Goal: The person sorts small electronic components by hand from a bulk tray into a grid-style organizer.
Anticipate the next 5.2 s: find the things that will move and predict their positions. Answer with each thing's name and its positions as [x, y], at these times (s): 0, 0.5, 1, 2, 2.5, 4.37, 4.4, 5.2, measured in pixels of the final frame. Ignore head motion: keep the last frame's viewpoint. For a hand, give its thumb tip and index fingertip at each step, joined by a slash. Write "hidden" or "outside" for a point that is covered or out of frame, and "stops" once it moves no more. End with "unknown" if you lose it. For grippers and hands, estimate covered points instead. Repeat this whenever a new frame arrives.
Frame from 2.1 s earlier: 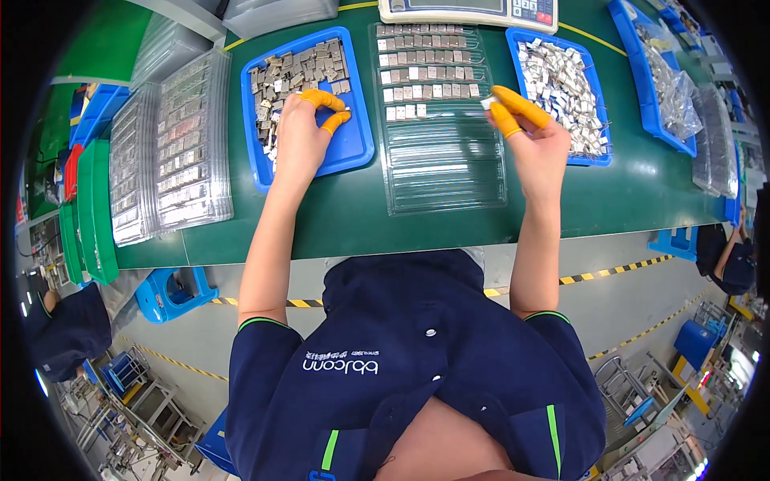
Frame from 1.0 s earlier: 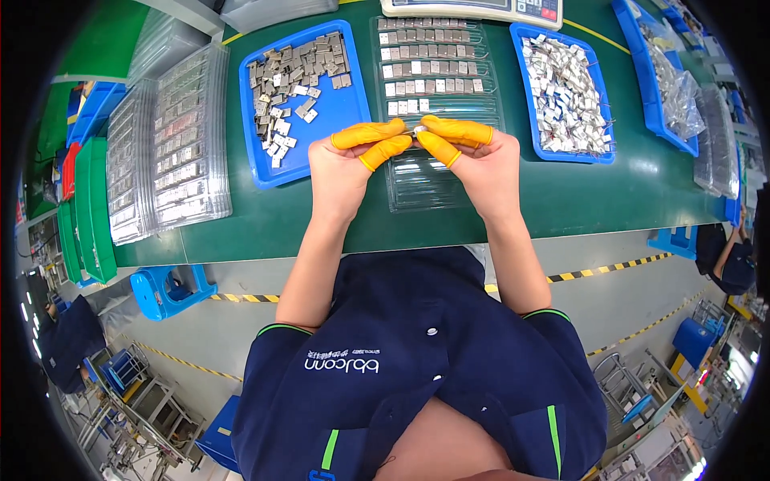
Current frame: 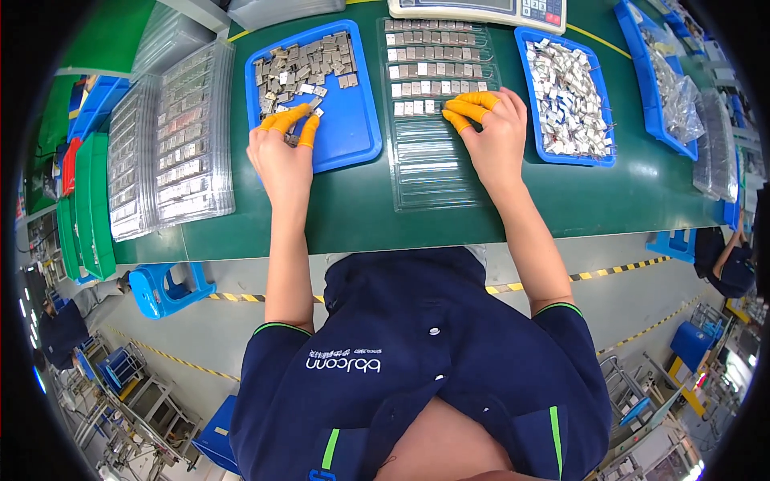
small metal connector shell: hidden [323, 115] [344, 108] [406, 125] [412, 146] [455, 105] stops
white connector insert with wire: hidden hidden hidden [419, 119] [423, 144] hidden hidden hidden
left hand: [316, 125]/[305, 111] [320, 120]/[309, 111] [345, 120]/[336, 104] [401, 139]/[396, 113] [403, 155]/[397, 135] [322, 117]/[308, 107] [323, 118]/[310, 108] [421, 146]/[414, 125]
right hand: [455, 118]/[455, 106] [551, 113]/[559, 103] [543, 94]/[550, 77] [438, 125]/[435, 109] [443, 150]/[437, 135] [544, 93]/[552, 79] [544, 91]/[552, 78] [460, 136]/[461, 115]

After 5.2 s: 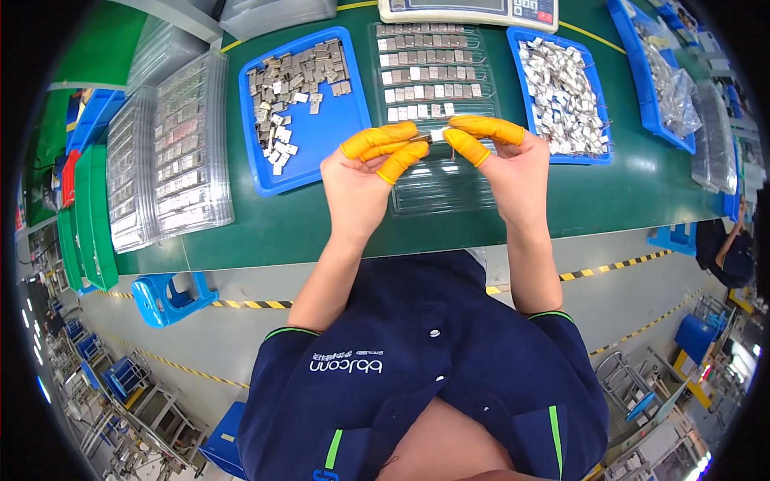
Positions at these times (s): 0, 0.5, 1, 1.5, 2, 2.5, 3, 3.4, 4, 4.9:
small metal connector shell: [425, 137] [432, 160] [446, 121] [461, 110] stops
white connector insert with wire: [439, 135] [442, 161] hidden hidden hidden hidden hidden hidden hidden hidden
small metal connector shell: hidden hidden hidden hidden hidden [334, 110] [405, 129] [414, 160] [474, 111] [465, 108]
white connector insert with wire: hidden hidden hidden hidden hidden hidden [420, 129] [424, 162] hidden hidden
left hand: [417, 152]/[409, 131] [415, 169]/[412, 147] [416, 146]/[417, 125] [311, 112]/[293, 107] [318, 118]/[308, 107] [332, 122]/[324, 108] [393, 140]/[390, 120] [401, 172]/[400, 151] [365, 131]/[358, 113] [328, 113]/[316, 103]
right hand: [455, 141]/[456, 119] [451, 170]/[450, 150] [463, 133]/[465, 123] [505, 103]/[504, 91] [549, 80]/[553, 69] [546, 74]/[550, 62] [436, 135]/[436, 121] [436, 169]/[432, 150] [490, 118]/[491, 110] [550, 80]/[554, 71]

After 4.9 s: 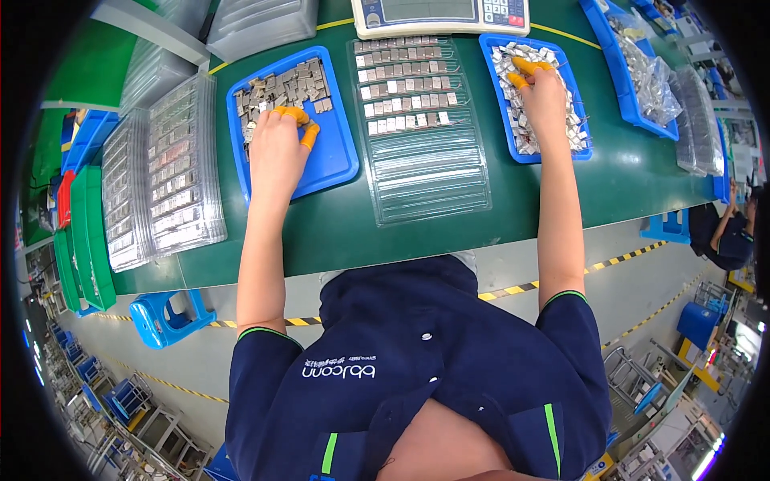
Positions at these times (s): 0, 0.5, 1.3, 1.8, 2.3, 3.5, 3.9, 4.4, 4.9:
small metal connector shell: hidden hidden [386, 136] [407, 158] [428, 167] [451, 118] stops
white connector insert with wire: hidden hidden [397, 132] [415, 159] hidden hidden hidden hidden hidden
small metal connector shell: hidden hidden hidden hidden hidden [326, 104] [324, 103] [356, 117] [409, 131]
white connector insert with wire: hidden hidden hidden hidden hidden hidden hidden [536, 69] [423, 139]
left hand: [311, 131]/[299, 122] [301, 145]/[302, 134] [369, 136]/[369, 121] [395, 162]/[393, 144] [415, 174]/[421, 156] [293, 121]/[277, 112] [320, 111]/[301, 104] [345, 120]/[339, 99] [400, 138]/[397, 120]
right hand: [524, 82]/[527, 74] [533, 81]/[539, 71] [412, 139]/[413, 127] [426, 163]/[431, 148] [429, 174]/[429, 156] [517, 90]/[524, 84] [513, 87]/[524, 84] [533, 81]/[534, 66] [435, 138]/[436, 118]

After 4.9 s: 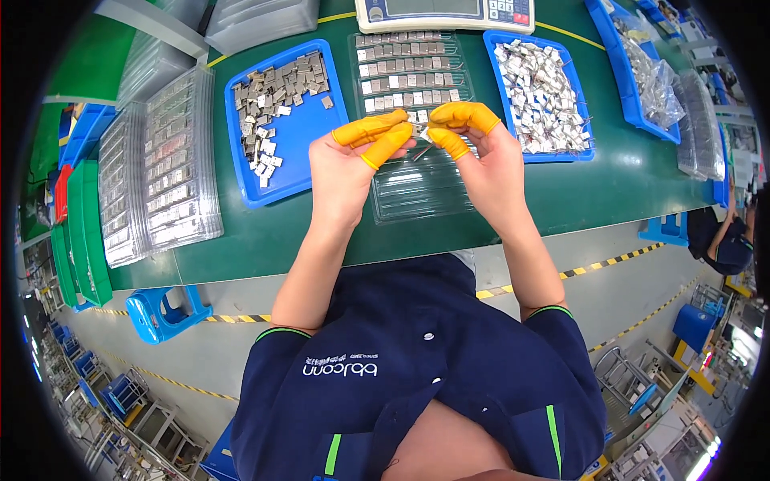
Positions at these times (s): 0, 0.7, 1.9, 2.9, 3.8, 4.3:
small metal connector shell: [411, 126] [423, 144] [453, 146] [447, 169] [461, 109] [453, 116]
left hand: [402, 133]/[399, 115] [407, 149]/[402, 129] [440, 146]/[441, 133] [438, 162]/[437, 155] [428, 126]/[429, 105] [450, 170]/[449, 125]
right hand: [439, 134]/[440, 114] [444, 150]/[445, 132] [458, 162]/[462, 139] [458, 179]/[448, 170] [492, 116]/[490, 107] [482, 122]/[474, 115]

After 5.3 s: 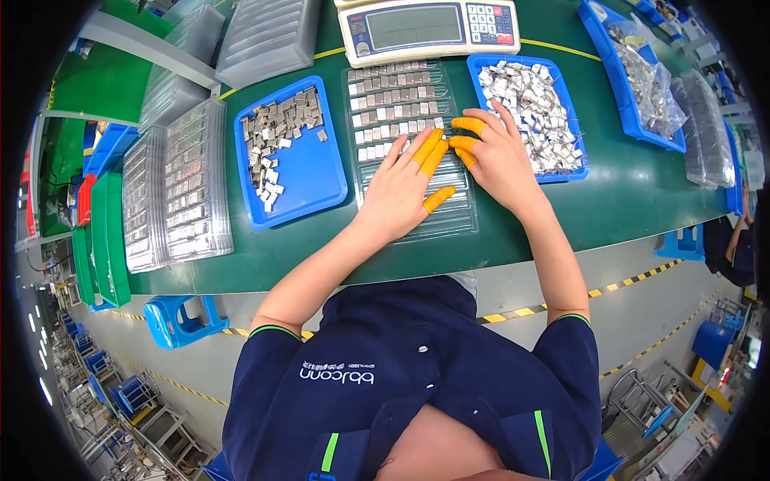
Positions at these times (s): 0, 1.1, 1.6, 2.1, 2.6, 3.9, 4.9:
small metal connector shell: hidden hidden hidden hidden hidden [297, 125] [354, 158]
left hand: [451, 190]/[443, 143] [443, 188]/[439, 149] [445, 188]/[438, 145] [380, 219]/[373, 194] [336, 225]/[328, 209] [294, 139]/[288, 124] [343, 166]/[347, 150]
right hand: [470, 152]/[460, 143] [471, 138]/[455, 127] [475, 138]/[457, 127] [533, 120]/[539, 100] [522, 115]/[532, 100] [539, 111]/[542, 97] [373, 159]/[376, 141]

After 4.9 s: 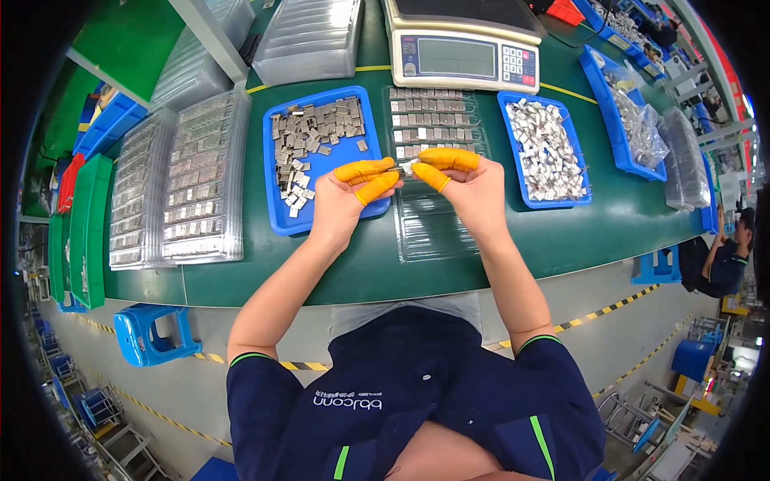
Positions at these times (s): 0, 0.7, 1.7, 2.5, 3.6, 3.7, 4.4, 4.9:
small metal connector shell: [398, 170] [421, 259] [419, 219] [395, 210] [417, 187] [418, 187] [412, 190] hidden
white connector insert with wire: [409, 166] [431, 264] hidden hidden hidden hidden hidden hidden
left hand: [388, 176]/[389, 162] [408, 267]/[408, 247] [409, 225]/[404, 204] [393, 221]/[394, 215] [291, 219]/[284, 206] [291, 218]/[285, 205] [284, 227]/[286, 209] [280, 228]/[276, 206]
right hand: [422, 172]/[424, 156] [433, 274]/[421, 247] [434, 228]/[431, 214] [427, 223]/[425, 210] [438, 182]/[440, 174] [442, 186]/[442, 180] [441, 179]/[438, 174] [340, 179]/[331, 164]

